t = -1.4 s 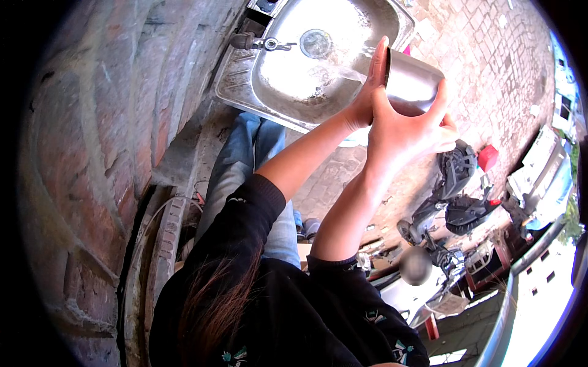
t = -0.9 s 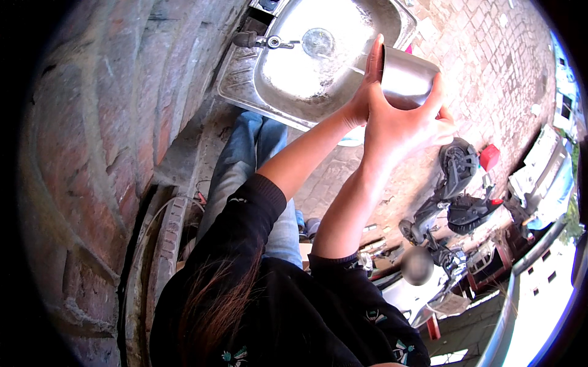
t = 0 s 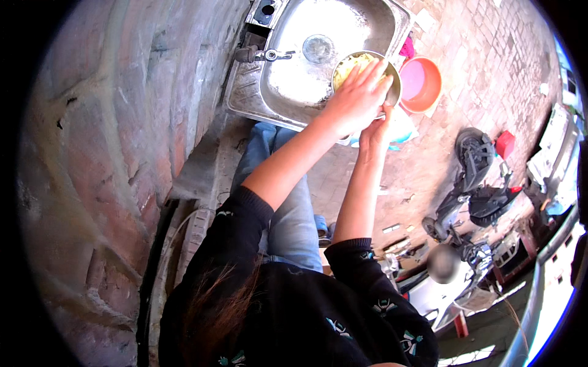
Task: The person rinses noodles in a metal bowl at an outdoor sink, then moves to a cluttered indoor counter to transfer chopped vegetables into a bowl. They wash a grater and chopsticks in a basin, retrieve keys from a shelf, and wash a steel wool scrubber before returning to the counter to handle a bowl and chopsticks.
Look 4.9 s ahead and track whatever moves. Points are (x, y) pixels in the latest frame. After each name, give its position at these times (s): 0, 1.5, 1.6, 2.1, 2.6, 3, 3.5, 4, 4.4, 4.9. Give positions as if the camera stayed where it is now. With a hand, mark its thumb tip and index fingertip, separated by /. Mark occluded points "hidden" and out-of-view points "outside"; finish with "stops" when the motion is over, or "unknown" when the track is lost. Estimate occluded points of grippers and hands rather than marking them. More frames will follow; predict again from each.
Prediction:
small steel pot of noodles: (366, 81) (299, 67) (299, 67) (300, 64) (299, 63) (299, 63) (304, 68) (298, 61) (301, 55) (294, 63)
metal faucet handle: (262, 55) hidden hidden hidden hidden hidden (274, 47) stops
left hand: (384, 102)/(391, 77) (288, 49)/(281, 43) (288, 48)/(281, 42) (287, 43)/(279, 39) (287, 42)/(279, 41) (283, 47)/(279, 39) (277, 49)/(275, 41) (280, 49)/(276, 41) (280, 57)/(277, 40) (275, 59)/(279, 36)
right hand: (387, 102)/(385, 91) (313, 85)/(321, 77) (313, 85)/(322, 77) (312, 84)/(325, 77) (311, 84)/(322, 79) (311, 84)/(325, 80) (316, 86)/(328, 79) (313, 80)/(327, 70) (313, 77)/(325, 66) (309, 82)/(317, 71)

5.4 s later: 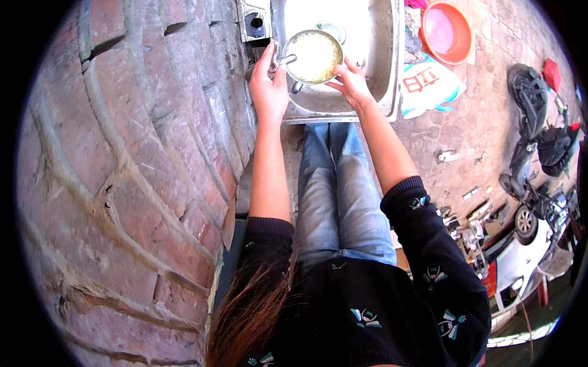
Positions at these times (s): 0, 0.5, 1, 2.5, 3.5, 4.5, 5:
small steel pot of noodles: (312, 57) (314, 58) (368, 97) (220, 292) (164, 274) (165, 280) (192, 293)
metal faucet handle: (275, 57) (271, 63) (268, 69) hidden hidden hidden hidden
worn wooden door: hidden hidden hidden (143, 267) (152, 338) hidden hidden
left hand: (282, 66)/(273, 44) (281, 69)/(288, 49) (280, 144)/(265, 128) (166, 325)/(169, 321) (129, 289)/(119, 281) (173, 286)/(177, 284) (196, 293)/(200, 290)
right hand: (333, 71)/(339, 56) (335, 72)/(342, 58) (388, 116)/(392, 92) (224, 290)/(219, 277) (166, 273)/(166, 267) (159, 276)/(162, 273) (187, 288)/(189, 287)

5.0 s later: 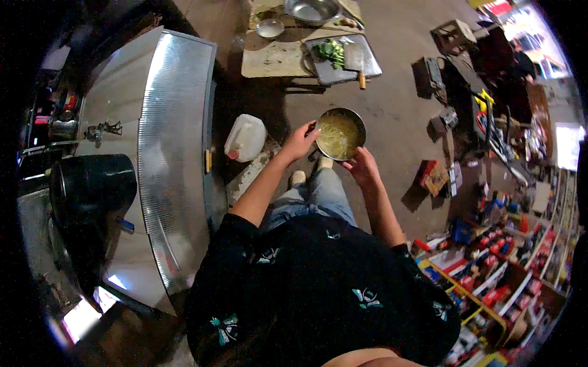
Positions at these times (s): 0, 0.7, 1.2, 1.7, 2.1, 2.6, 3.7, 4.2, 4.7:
small steel pot of noodles: (339, 134) (282, 68) (283, 58) (275, 55) stops
ribbed glass cabinet flap: (175, 156) (175, 156) (185, 145) (194, 157) (191, 146) (161, 118) (149, 75) stops
left hand: (320, 132)/(316, 124) (253, 162)/(253, 165) (214, 217)/(213, 213) (222, 222)/(218, 214) (229, 230)/(224, 237) (188, 232)/(184, 231) (157, 137)/(154, 135) (147, 129)/(144, 133) (149, 123)/(147, 121)
right hand: (356, 148)/(352, 145) (295, 67)/(295, 68) (291, 59)/(293, 62) (234, 58)/(232, 67) (222, 42)/(221, 52) (179, 59)/(178, 69) (292, 110)/(292, 113) (295, 114)/(294, 116) (297, 115)/(296, 118)

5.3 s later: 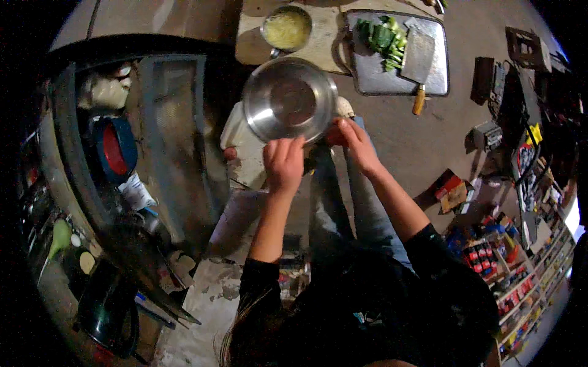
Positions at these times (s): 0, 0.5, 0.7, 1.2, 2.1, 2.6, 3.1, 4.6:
small steel pot of noodles: (287, 28) (287, 28) (276, 41) (261, 44) (268, 28) stops
medium steel bowl: (289, 102) (369, 72) (365, 66) (330, 44) (324, 21) stops
cleaver with wooden handle: (418, 57) (418, 57) (418, 57) (418, 57) (412, 65) (435, 78) (426, 79) (432, 71)
chopped green vegetables: (382, 40) (382, 40) (382, 40) (382, 40) (382, 40) (382, 40) (386, 45) (329, 28)
left hand: (297, 145)/(300, 139) (293, 63)/(277, 63) (268, 54)/(263, 66) (244, 52)/(238, 64) (399, 60)/(380, 22) (395, 72)/(388, 32) (392, 47)/(379, 19) (333, 13)/(332, 8)
right hand: (340, 122)/(333, 127) (381, 96)/(380, 102) (379, 89)/(382, 97) (342, 62)/(356, 71) (411, 102)/(424, 99) (428, 113)/(433, 113) (412, 108)/(419, 111) (341, 42)/(350, 15)

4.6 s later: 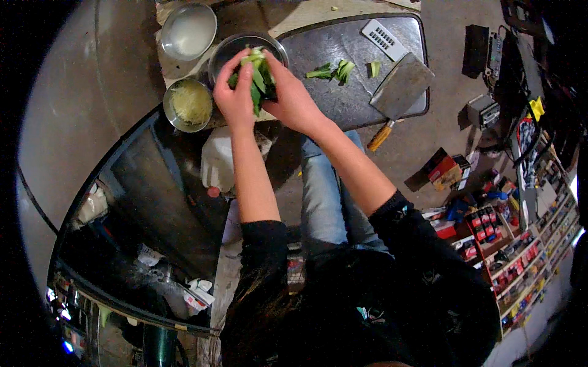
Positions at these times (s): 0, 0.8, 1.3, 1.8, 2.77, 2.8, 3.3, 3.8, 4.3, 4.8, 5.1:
small steel pot of noodles: (188, 105) (188, 105) (188, 105) (188, 105) (194, 101) (194, 103) (210, 137) (199, 267) (171, 346) (130, 314) (139, 345)
medium steel bowl: (246, 62) (246, 62) (246, 62) (246, 62) (260, 62) (259, 62) (267, 61) (202, 185) (95, 304) (85, 292) (90, 307)
chopped green vegetables: (255, 77) (247, 72) (247, 72) (247, 72) (261, 64) (260, 64) (268, 63) (207, 183) (98, 302) (85, 291) (89, 306)
left hand: (249, 65)/(247, 54) (322, 77)/(319, 70) (279, 82)/(267, 77) (265, 110)/(260, 106) (191, 113)/(189, 119) (192, 114)/(191, 121) (213, 142)/(219, 146) (212, 265)/(213, 255) (179, 341)/(180, 332) (140, 313)/(143, 305) (150, 338)/(149, 333)
right hand: (271, 99)/(273, 56) (338, 64)/(357, 57) (350, 64)/(353, 61) (334, 62)/(344, 55) (292, 62)/(301, 65) (291, 62)/(299, 68) (312, 59)/(328, 71) (251, 137)/(282, 138) (89, 293)/(90, 285) (74, 283)/(76, 276) (108, 318)/(100, 299)

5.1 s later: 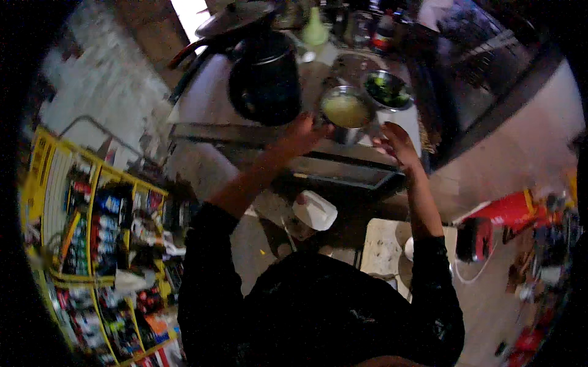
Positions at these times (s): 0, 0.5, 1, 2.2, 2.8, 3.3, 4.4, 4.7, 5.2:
small steel pot of noodles: (345, 113) (345, 113) (356, 114) (279, 85) (272, 74) (261, 83) stops
medium steel bowl: (388, 90) (388, 90) (388, 90) (388, 90) (388, 90) (395, 96) (308, 88) (311, 76) (318, 89)
chopped green vegetables: (388, 91) (388, 91) (388, 91) (388, 91) (388, 91) (394, 97) (302, 91) (303, 80) (313, 90)
black electric kettle: (267, 80) (276, 78) (228, 109) (186, 78) (189, 74) stops
small blue lighter: hidden hidden hidden (223, 92) (223, 92) (223, 92) (233, 106) (238, 107) (237, 125)
left hand: (327, 124)/(317, 114) (260, 87)/(256, 89) (200, 124)/(200, 128) (169, 84)/(173, 91) (166, 99)/(162, 101) (265, 108)/(259, 98) (248, 101)/(252, 107) (248, 99)/(252, 104) (243, 118)/(232, 111)
right hand: (387, 129)/(386, 124) (374, 127)/(381, 122) (371, 134)/(384, 121) (311, 92)/(313, 88) (309, 76)/(315, 78) (408, 109)/(404, 115) (326, 102)/(325, 105) (316, 86)/(318, 91) (342, 146)/(338, 143)

